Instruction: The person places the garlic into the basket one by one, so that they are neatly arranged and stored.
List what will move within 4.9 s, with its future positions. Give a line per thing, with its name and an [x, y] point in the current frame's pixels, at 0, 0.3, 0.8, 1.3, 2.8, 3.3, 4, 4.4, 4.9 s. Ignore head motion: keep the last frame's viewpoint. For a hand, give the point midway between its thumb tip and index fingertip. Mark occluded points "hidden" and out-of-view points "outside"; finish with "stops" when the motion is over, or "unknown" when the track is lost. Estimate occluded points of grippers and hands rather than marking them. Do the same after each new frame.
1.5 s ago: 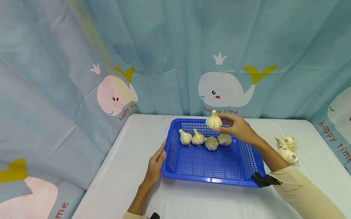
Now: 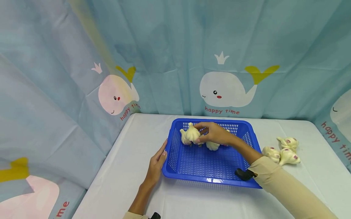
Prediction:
white garlic bulb: [192, 134] [189, 137] [186, 142] [183, 146] [183, 153] stops
right hand: [190, 135] [188, 139] [184, 144] [182, 147] [183, 150] [185, 145] [194, 134] [205, 131] [225, 131]

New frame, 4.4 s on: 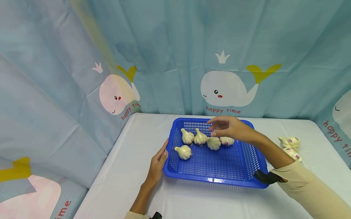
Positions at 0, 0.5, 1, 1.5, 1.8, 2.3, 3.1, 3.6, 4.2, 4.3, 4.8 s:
right hand: [207, 130] [226, 131] [250, 132] [273, 140] [284, 143] [293, 146] [295, 153] [293, 156] [293, 157] [294, 156] [296, 154]

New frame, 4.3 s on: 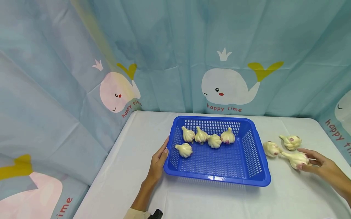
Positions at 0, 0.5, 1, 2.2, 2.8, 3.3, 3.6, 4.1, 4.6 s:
white garlic bulb: [297, 160] [298, 155] [294, 149] [275, 130] [261, 124] [248, 120] [245, 115] [236, 113] [228, 113]
right hand: [295, 154] [297, 153] [293, 147] [277, 129] [263, 124] [251, 120] [247, 115] [238, 113] [230, 114]

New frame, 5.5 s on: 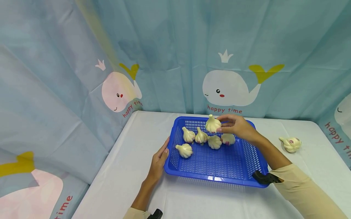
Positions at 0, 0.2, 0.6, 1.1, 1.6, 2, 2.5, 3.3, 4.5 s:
white garlic bulb: [213, 125] [211, 126] [208, 130] [202, 136] [199, 141] [199, 145] [198, 149] [198, 153] [199, 153]
right hand: [214, 125] [212, 127] [208, 131] [203, 136] [200, 141] [200, 146] [199, 150] [198, 154] [199, 153]

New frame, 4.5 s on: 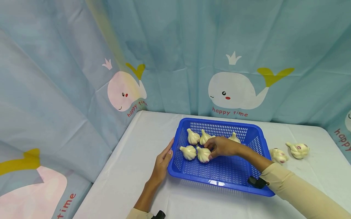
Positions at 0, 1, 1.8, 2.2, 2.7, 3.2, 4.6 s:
right hand: [203, 155] [204, 154] [205, 150] [208, 145] [225, 138] [248, 137] [277, 153]

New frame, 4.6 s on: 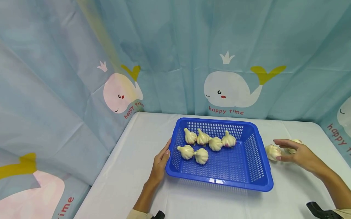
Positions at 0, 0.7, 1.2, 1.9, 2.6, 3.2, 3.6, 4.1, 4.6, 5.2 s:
white garlic bulb: [273, 152] [274, 152] [280, 149] [280, 141] [275, 132] [267, 126] [261, 123] [252, 119] [245, 117] [235, 118]
right hand: [272, 149] [272, 152] [276, 145] [279, 140] [276, 132] [269, 126] [264, 123] [253, 119] [246, 117] [236, 117]

